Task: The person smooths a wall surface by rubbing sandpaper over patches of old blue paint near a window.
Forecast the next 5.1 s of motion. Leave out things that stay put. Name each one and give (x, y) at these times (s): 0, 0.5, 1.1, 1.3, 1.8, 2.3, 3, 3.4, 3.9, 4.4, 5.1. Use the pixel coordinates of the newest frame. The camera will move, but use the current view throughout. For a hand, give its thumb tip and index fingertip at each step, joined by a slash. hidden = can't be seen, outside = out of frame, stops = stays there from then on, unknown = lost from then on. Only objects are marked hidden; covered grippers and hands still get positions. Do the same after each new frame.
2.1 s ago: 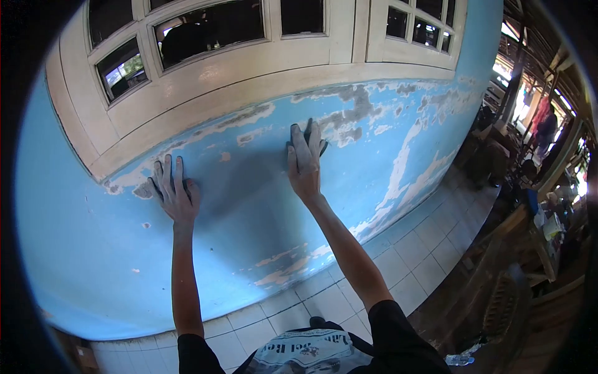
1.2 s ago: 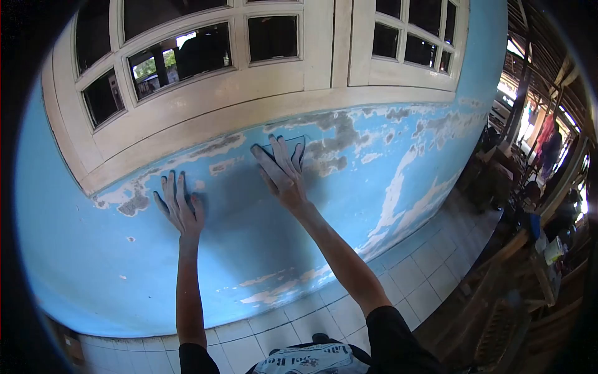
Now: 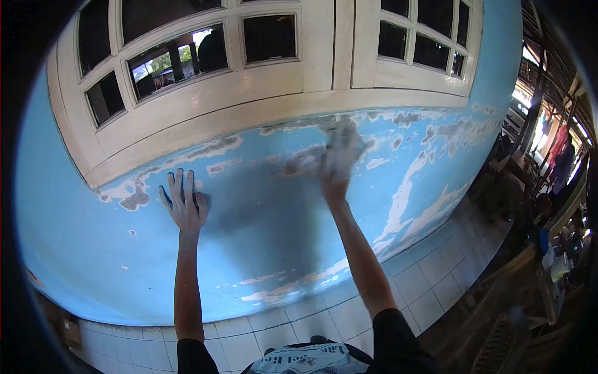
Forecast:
folded gray sandpaper sheet: (345, 145) (300, 162) (348, 136) (299, 158) (319, 136) (249, 134) (254, 211) (248, 205) (245, 204) (240, 218) (234, 216)
right hand: (328, 149)/(335, 130) (281, 177)/(286, 152) (316, 150)/(316, 145) (290, 181)/(284, 166) (287, 152)/(296, 127) (228, 151)/(217, 132) (249, 223)/(232, 214) (246, 218)/(222, 202) (243, 225)/(221, 204) (238, 232)/(220, 207) (222, 227)/(219, 208)

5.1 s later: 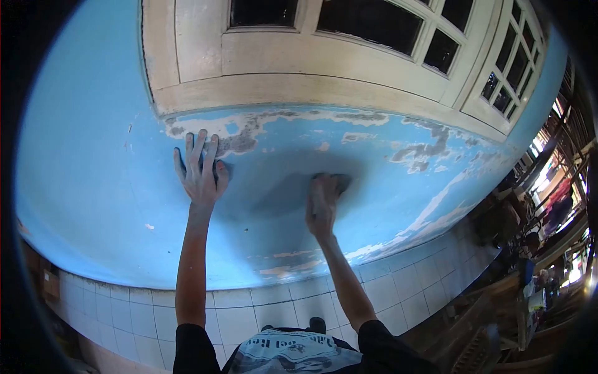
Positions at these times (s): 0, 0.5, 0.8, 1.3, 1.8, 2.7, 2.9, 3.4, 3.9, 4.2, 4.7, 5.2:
folded gray sandpaper sheet: (331, 187) (346, 152) (301, 187) (278, 172) (283, 181) (304, 174) (297, 159) (278, 166) (322, 185) (330, 187) (299, 180) (313, 181)
left hand: (218, 161)/(213, 136) (217, 160)/(213, 135) (217, 160)/(215, 136) (215, 163)/(213, 135) (297, 208)/(286, 178) (308, 188)/(306, 161) (310, 167)/(292, 143) (292, 175)/(277, 157) (323, 202)/(326, 174) (333, 205)/(335, 175) (312, 192)/(299, 167) (318, 196)/(320, 168)
right hand: (310, 196)/(317, 176) (324, 167)/(321, 147) (294, 202)/(283, 188) (264, 189)/(248, 180) (283, 203)/(267, 188) (377, 143)/(366, 124) (377, 144)/(367, 125) (376, 146)/(370, 125) (376, 150)/(371, 125) (377, 149)/(371, 125) (382, 144)/(374, 124) (386, 139)/(374, 124)

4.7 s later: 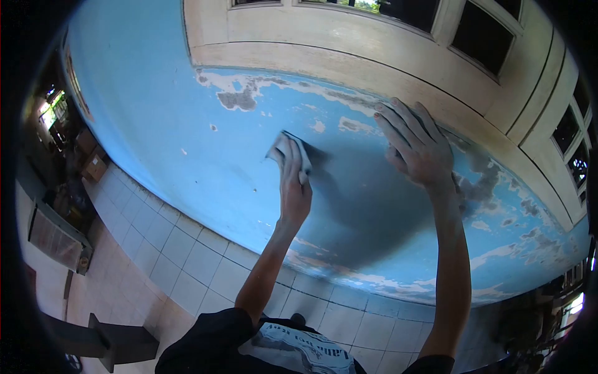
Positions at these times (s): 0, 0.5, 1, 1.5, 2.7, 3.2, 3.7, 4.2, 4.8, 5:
folded gray sandpaper sheet: (291, 154) (309, 163) (275, 144) (329, 175) (231, 109) (315, 138) (254, 95) (329, 158) (263, 142) (214, 131)
left hand: (302, 173)/(293, 141) (312, 182)/(319, 152) (285, 161)/(277, 131) (329, 195)/(345, 168) (261, 129)/(241, 100) (310, 154)/(319, 124) (289, 119)/(279, 91) (322, 171)/(328, 142) (267, 151)/(258, 131) (228, 132)/(219, 123)

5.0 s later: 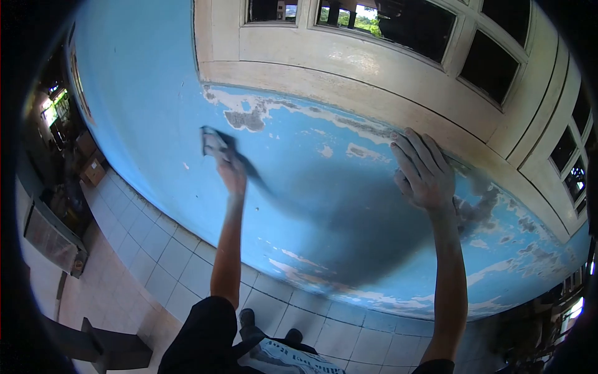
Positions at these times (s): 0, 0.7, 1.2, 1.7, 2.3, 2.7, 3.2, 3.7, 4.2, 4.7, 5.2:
folded gray sandpaper sheet: (220, 149) (211, 124) (193, 107) (201, 111) (210, 142) (212, 131) (269, 145) (297, 158) (276, 124) (315, 168) (329, 137)
left hand: (233, 150)/(225, 141) (216, 131)/(212, 118) (210, 116)/(199, 101) (216, 121)/(201, 104) (220, 148)/(209, 128) (228, 141)/(212, 117) (282, 170)/(273, 134) (302, 170)/(294, 137) (304, 145)/(284, 117) (327, 179)/(320, 149) (345, 168)/(345, 130)
right hand: (401, 169)/(394, 145) (407, 166)/(398, 146) (348, 159)/(331, 138) (272, 121)/(254, 96) (271, 121)/(256, 96) (275, 121)/(259, 97) (366, 172)/(354, 154) (435, 191)/(429, 173) stops

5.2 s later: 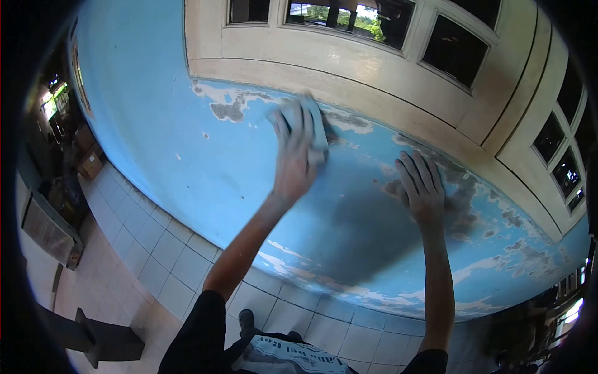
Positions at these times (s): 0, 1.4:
folded gray sandpaper sheet: (300, 125) (365, 182)
left hand: (316, 154)/(314, 118) (366, 201)/(382, 169)
right hand: (403, 178)/(399, 161) (428, 176)/(426, 156)

